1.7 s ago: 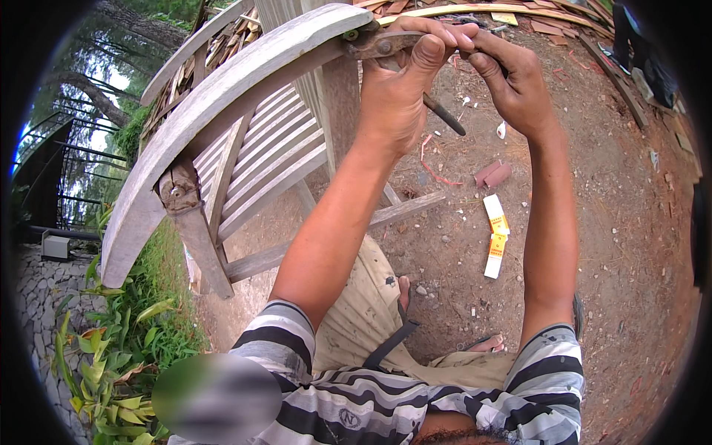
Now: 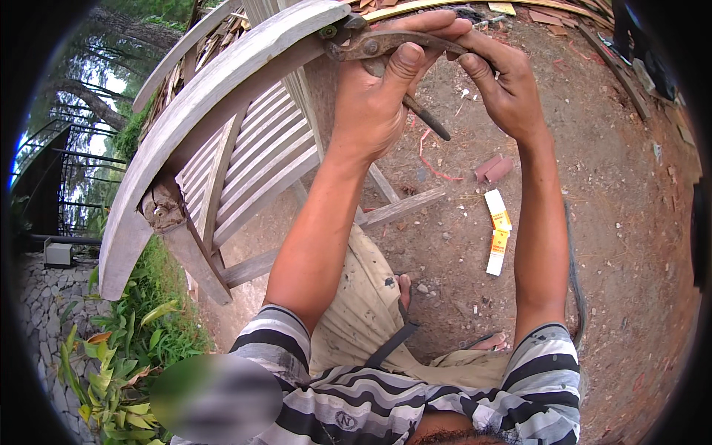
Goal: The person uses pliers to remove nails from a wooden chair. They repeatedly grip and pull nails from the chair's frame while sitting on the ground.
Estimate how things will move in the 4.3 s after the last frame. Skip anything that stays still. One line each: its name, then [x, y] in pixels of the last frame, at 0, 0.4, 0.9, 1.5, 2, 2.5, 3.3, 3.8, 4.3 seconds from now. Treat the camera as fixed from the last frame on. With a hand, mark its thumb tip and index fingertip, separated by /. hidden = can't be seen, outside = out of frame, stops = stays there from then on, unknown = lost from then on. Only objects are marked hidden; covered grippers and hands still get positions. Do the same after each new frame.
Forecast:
rusty metal pliers: [398, 49] [399, 48] [398, 46] [400, 56] [412, 49] [401, 48] [394, 52] [375, 82] [377, 84]
left hand: [415, 40]/[435, 11] [413, 36]/[437, 6] [413, 34]/[438, 11] [430, 30]/[439, 46] [429, 45]/[453, 24] [422, 40]/[441, 13] [421, 25]/[435, 38] [408, 60]/[409, 74] [411, 72]/[412, 81]
right hand: [461, 57]/[448, 35] [461, 53]/[448, 30] [462, 50]/[450, 27] [435, 70]/[429, 52] [472, 52]/[462, 34] [465, 53]/[454, 31] [450, 60]/[443, 38] [406, 105]/[403, 88] [404, 111]/[399, 95]

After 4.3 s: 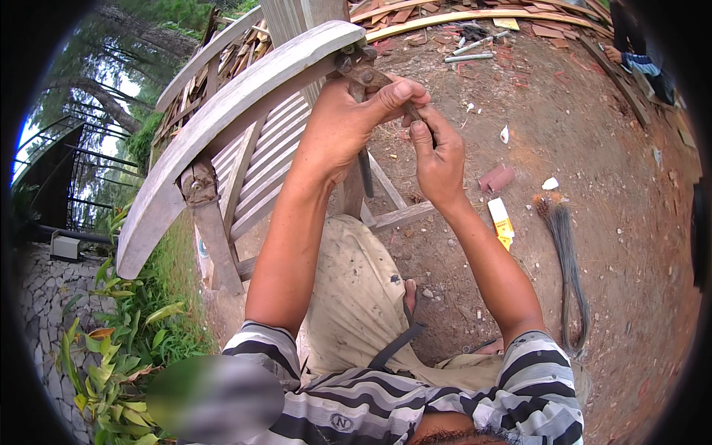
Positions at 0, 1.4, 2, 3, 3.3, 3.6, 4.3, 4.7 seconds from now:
rusty metal pliers: [386, 95] [405, 59] [416, 66] [401, 81] [365, 104] [391, 92] [409, 59] [411, 56]
left hand: [414, 83]/[416, 92] [424, 38]/[435, 40] [426, 57]/[440, 47] [417, 62]/[423, 72] [401, 90]/[391, 104] [414, 78]/[419, 84] [433, 33]/[446, 40] [437, 32]/[443, 26]
right hand: [409, 119]/[405, 105] [454, 67]/[445, 48] [459, 74]/[451, 60] [428, 101]/[420, 84] [378, 133]/[371, 118] [414, 116]/[407, 103] [464, 62]/[453, 44] [470, 59]/[455, 39]

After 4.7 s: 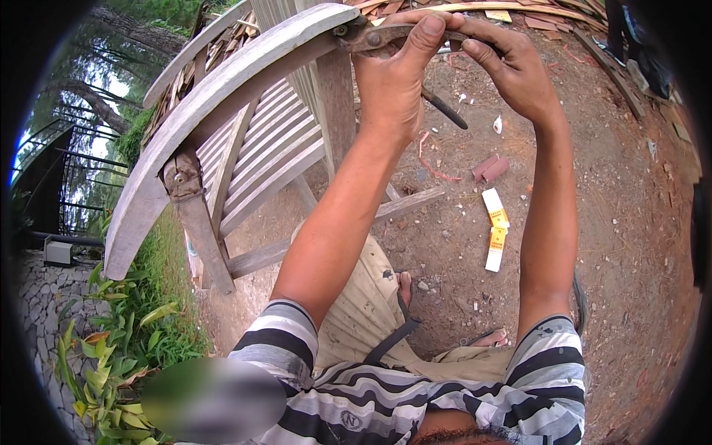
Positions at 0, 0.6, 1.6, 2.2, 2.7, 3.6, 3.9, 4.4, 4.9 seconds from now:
rusty metal pliers: [403, 41] [397, 52] [408, 48] [404, 45] [412, 41] [410, 46] [411, 47] [407, 52] [396, 67]
left hand: [431, 16]/[437, 11] [420, 25]/[431, 41] [442, 37]/[448, 39] [421, 32]/[440, 13] [431, 31]/[449, 13] [429, 35]/[440, 15] [424, 36]/[438, 10] [432, 41]/[443, 43] [425, 52]/[426, 66]
right hand: [464, 45]/[448, 25] [435, 70]/[427, 54] [457, 55]/[448, 41] [466, 50]/[454, 32] [471, 45]/[460, 26] [455, 58]/[444, 42] [456, 58]/[446, 47] [449, 62]/[439, 45] [426, 93]/[418, 75]

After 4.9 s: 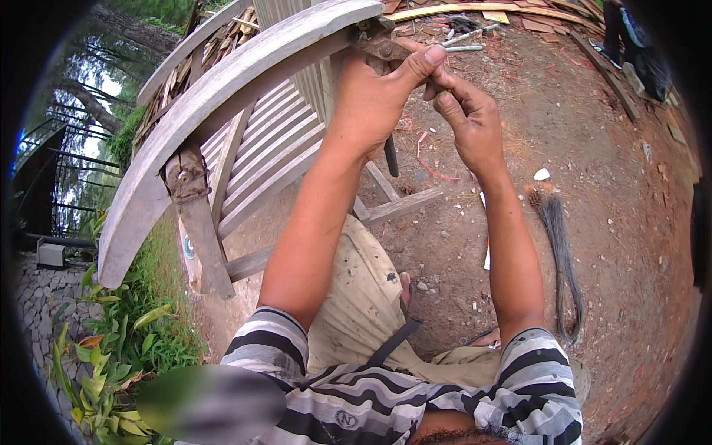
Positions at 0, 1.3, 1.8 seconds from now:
rusty metal pliers: [407, 66] [414, 41] [418, 46]
left hand: [441, 52]/[440, 66] [448, 28]/[456, 17] [454, 35]/[457, 39]
right hand: [435, 93]/[427, 75] [471, 48]/[460, 29] [463, 57]/[455, 36]

